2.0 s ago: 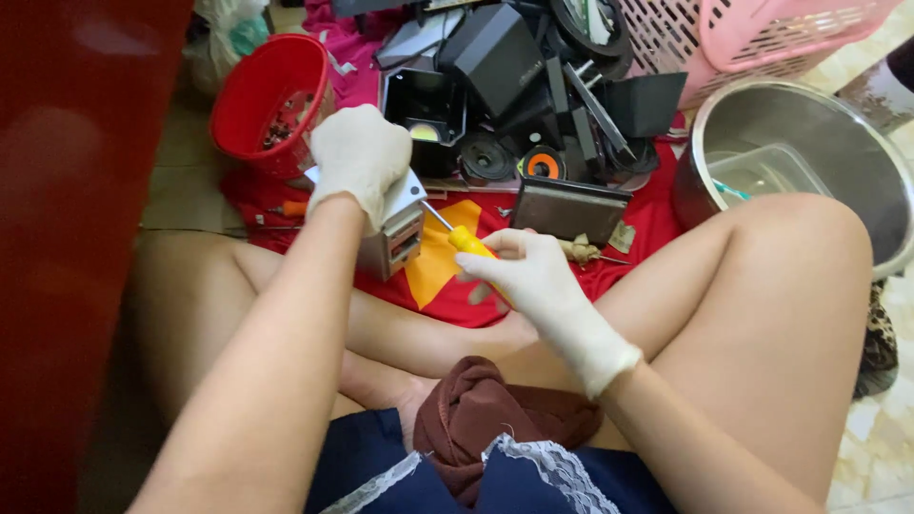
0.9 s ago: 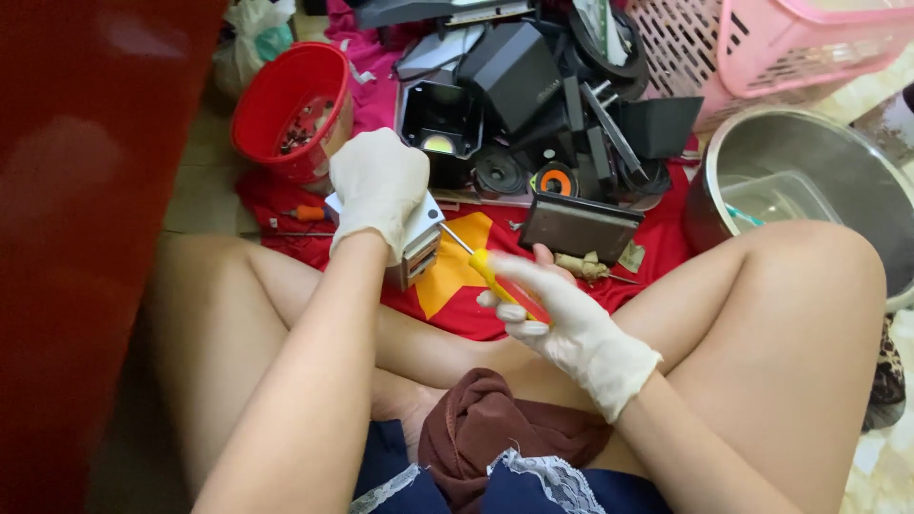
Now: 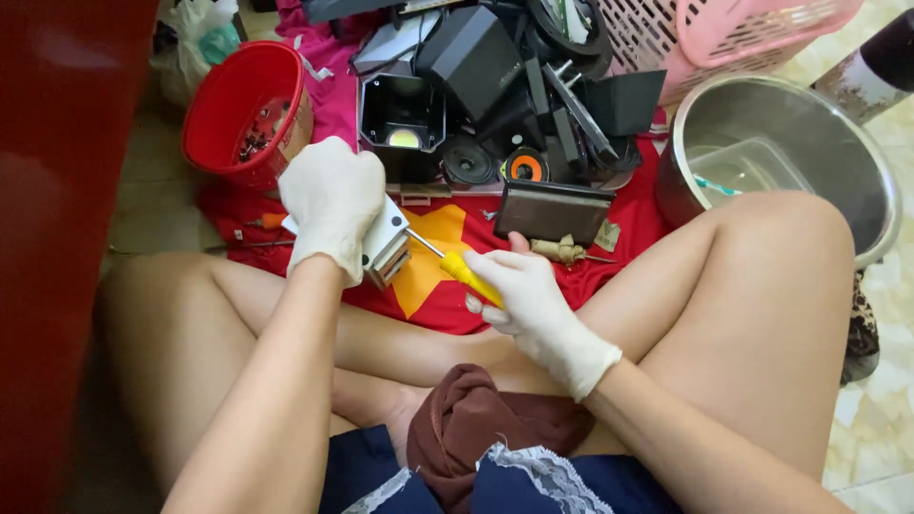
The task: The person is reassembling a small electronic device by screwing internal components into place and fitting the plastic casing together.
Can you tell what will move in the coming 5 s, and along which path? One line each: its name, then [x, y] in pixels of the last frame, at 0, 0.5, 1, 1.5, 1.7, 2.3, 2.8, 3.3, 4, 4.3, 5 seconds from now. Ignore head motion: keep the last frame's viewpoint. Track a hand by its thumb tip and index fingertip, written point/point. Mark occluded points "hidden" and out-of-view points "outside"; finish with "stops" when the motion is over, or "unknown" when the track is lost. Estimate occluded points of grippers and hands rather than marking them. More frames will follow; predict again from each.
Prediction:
gray plastic speaker casing: [374, 240] [374, 244] [423, 232] [452, 234] [451, 241] [364, 237] [366, 247] [402, 267] [406, 269] [385, 253] [380, 255]
yellow-handled screwdriver: [454, 266] [451, 270] [514, 249] [532, 231] [529, 231] [449, 231] [446, 246] [489, 253] [490, 257] [470, 256] [464, 257]
left hand: [361, 156]/[351, 169] [343, 169]/[337, 185] [383, 158]/[374, 173] [422, 159]/[412, 170] [421, 160]/[411, 172] [325, 161]/[324, 174] [309, 181]/[308, 192] [364, 181]/[359, 188] [368, 187]/[359, 192] [348, 183]/[338, 188] [356, 181]/[346, 189]
right hand: [467, 250]/[468, 271] [443, 288]/[461, 292] [513, 273]/[523, 277] [529, 251]/[535, 244] [529, 258]/[538, 228] [455, 260]/[454, 228] [459, 269]/[451, 239] [496, 269]/[497, 251] [500, 279]/[493, 246] [474, 278]/[474, 247] [458, 279]/[461, 242]

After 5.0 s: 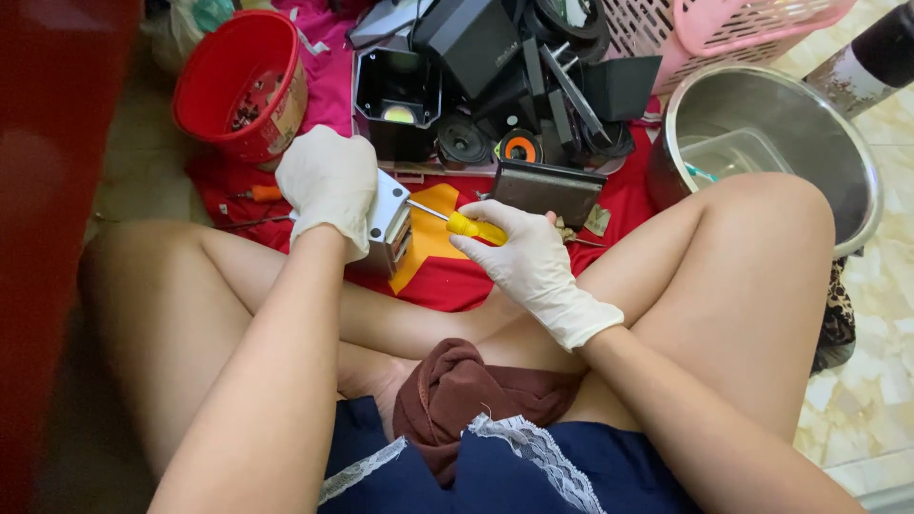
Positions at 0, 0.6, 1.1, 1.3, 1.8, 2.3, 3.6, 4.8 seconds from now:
yellow-handled screwdriver: [461, 224] [464, 227] [437, 242] [439, 238] [454, 240] [448, 244] [442, 241] [452, 232]
right hand: [455, 246]/[459, 210] [463, 240]/[452, 220] [454, 239]/[441, 246] [430, 278]/[455, 239] [456, 246]/[443, 236] [440, 244]/[443, 235] [450, 237]/[506, 217] [449, 258]/[468, 229]

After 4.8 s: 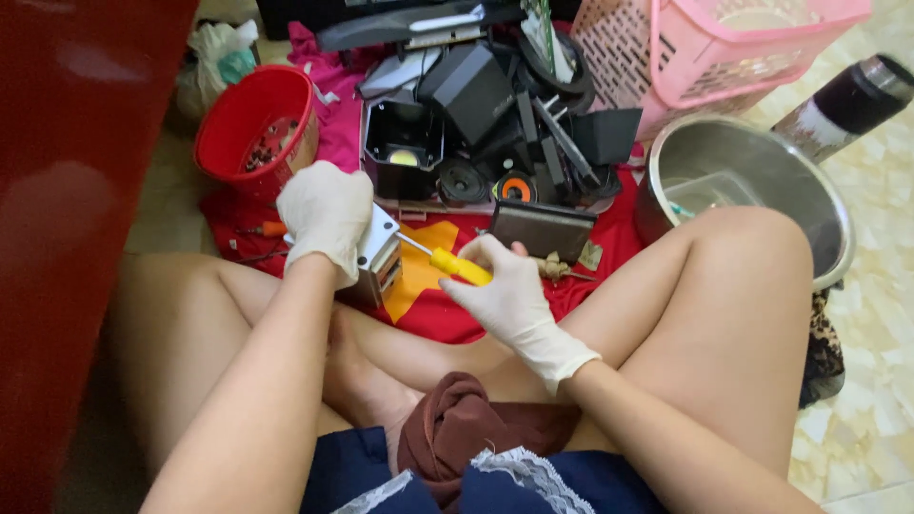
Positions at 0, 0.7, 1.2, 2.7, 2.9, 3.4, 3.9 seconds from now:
gray plastic speaker casing: [367, 254] [369, 249] [363, 246] [353, 260] [385, 232] [490, 185] [484, 187]
yellow-handled screwdriver: [444, 260] [447, 245] [446, 232] [459, 259] [457, 290] stops
left hand: [354, 174]/[338, 188] [353, 184]/[334, 196] [341, 185]/[325, 193] [310, 205]/[320, 220] [329, 180]/[341, 192] [446, 194]/[448, 192] [449, 200]/[437, 189]
right hand: [441, 286]/[460, 259] [448, 272]/[455, 239] [442, 241]/[426, 217] [462, 265]/[460, 241] [451, 200]/[452, 226] [540, 184]/[497, 183] [534, 186]/[491, 188]

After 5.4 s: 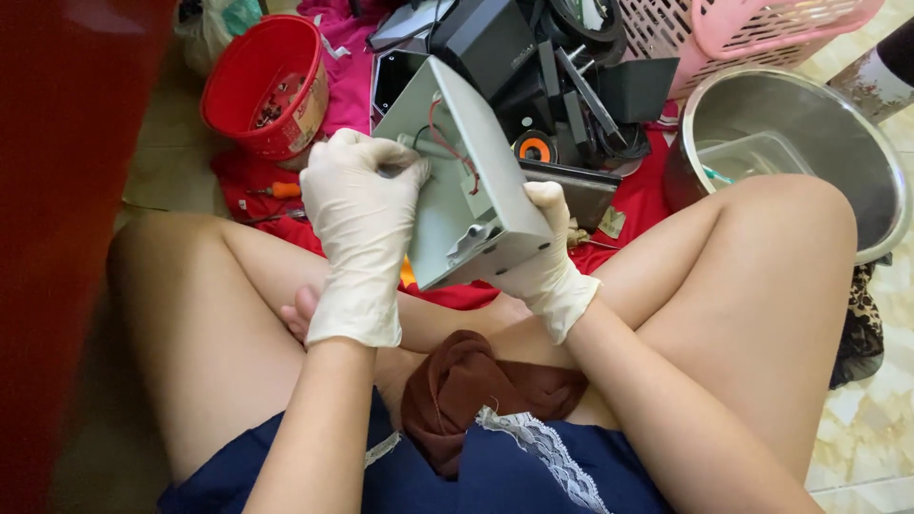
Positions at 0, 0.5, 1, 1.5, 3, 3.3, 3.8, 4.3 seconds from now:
gray plastic speaker casing: [460, 174] [488, 138] [350, 187] [363, 175] [354, 214] [351, 207] [411, 219] [413, 227]
black front panel with speaker driver: [574, 194] [574, 194] [574, 194] [574, 194] [543, 197] stops
left hand: [427, 164]/[409, 165] [364, 124]/[389, 144] [337, 159]/[306, 141] [330, 140]/[320, 132] [328, 172]/[323, 183] [321, 179]/[325, 186] [376, 190]/[360, 230] [391, 201]/[363, 233]
right hand: [533, 186]/[487, 177] [537, 166]/[462, 168] [468, 195]/[421, 211] [413, 243]/[399, 219] [500, 181]/[516, 154] [529, 174]/[539, 142] [526, 189]/[535, 164] [523, 177]/[529, 172]

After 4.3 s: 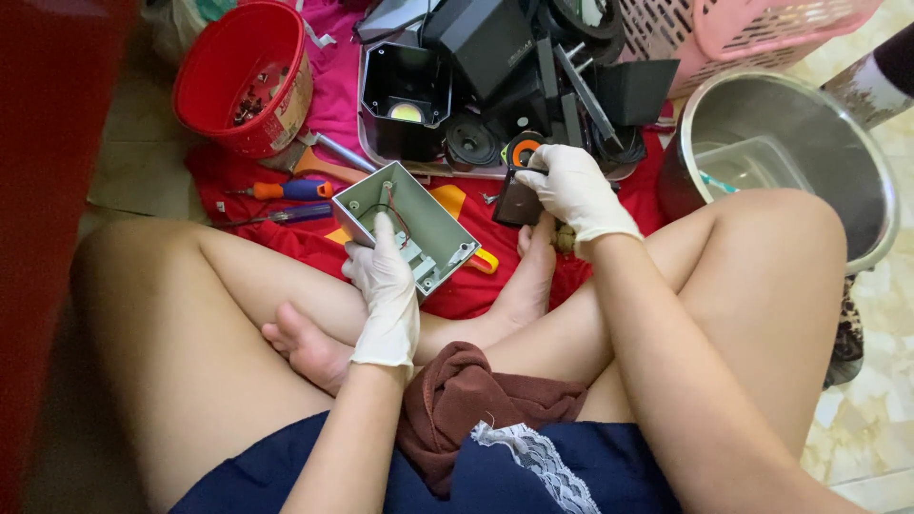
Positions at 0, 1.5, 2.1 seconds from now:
gray plastic speaker casing: [406, 231] [380, 226] [380, 226]
black front panel with speaker driver: [551, 201] [608, 175] [624, 165]
left hand: [383, 206]/[352, 236] [537, 215]/[553, 141] [550, 197]/[538, 176]
right hand: [521, 179]/[527, 172] [624, 114]/[616, 109] [645, 111]/[632, 99]

